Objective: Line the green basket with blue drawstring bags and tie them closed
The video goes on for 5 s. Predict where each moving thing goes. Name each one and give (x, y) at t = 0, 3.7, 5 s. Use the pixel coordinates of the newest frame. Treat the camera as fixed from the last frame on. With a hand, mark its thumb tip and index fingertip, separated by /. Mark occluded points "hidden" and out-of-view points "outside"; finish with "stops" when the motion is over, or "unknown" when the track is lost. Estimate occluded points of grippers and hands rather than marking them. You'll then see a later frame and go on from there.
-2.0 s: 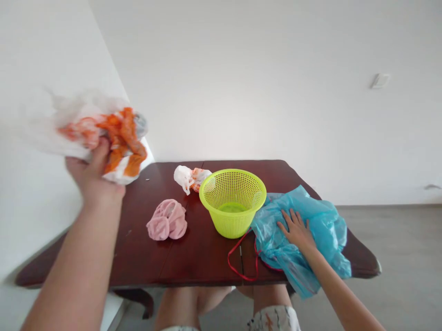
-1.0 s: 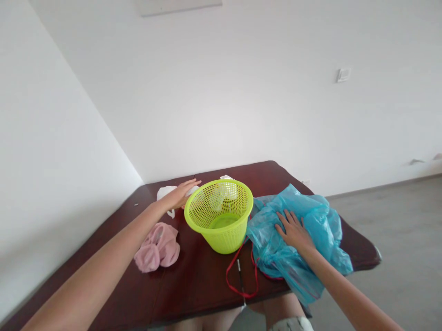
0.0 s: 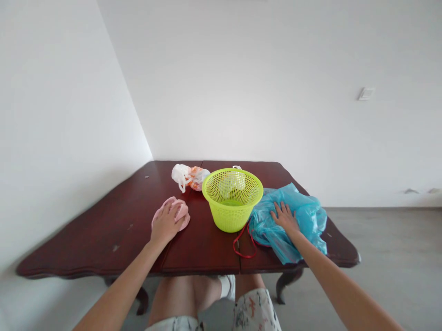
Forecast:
blue drawstring bag: (296, 219) outside outside
left hand: (181, 215)/(183, 203) outside outside
right hand: (272, 212)/(276, 203) outside outside

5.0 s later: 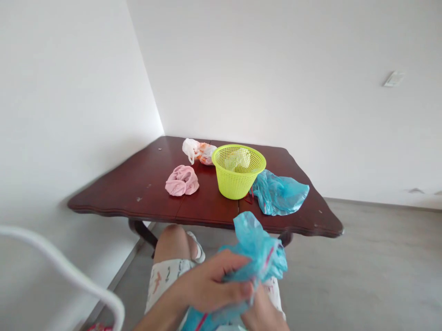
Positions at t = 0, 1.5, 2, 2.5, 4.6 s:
blue drawstring bag: (249, 262) (241, 149) (235, 162) (231, 161) (234, 163)
left hand: (252, 293)/(248, 290) (226, 120)/(225, 120) (261, 159)/(251, 157) (208, 144)/(207, 142) (212, 156)/(210, 156)

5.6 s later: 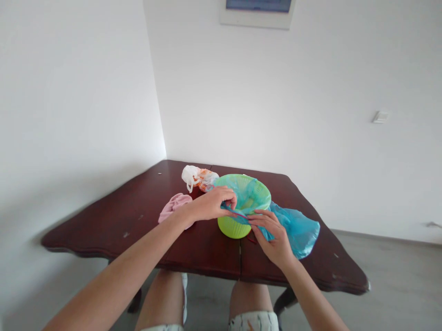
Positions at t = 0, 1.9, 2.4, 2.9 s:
right hand: (253, 226)/(248, 226) (245, 204)/(255, 216) (244, 201)/(254, 214) (237, 207)/(252, 213)

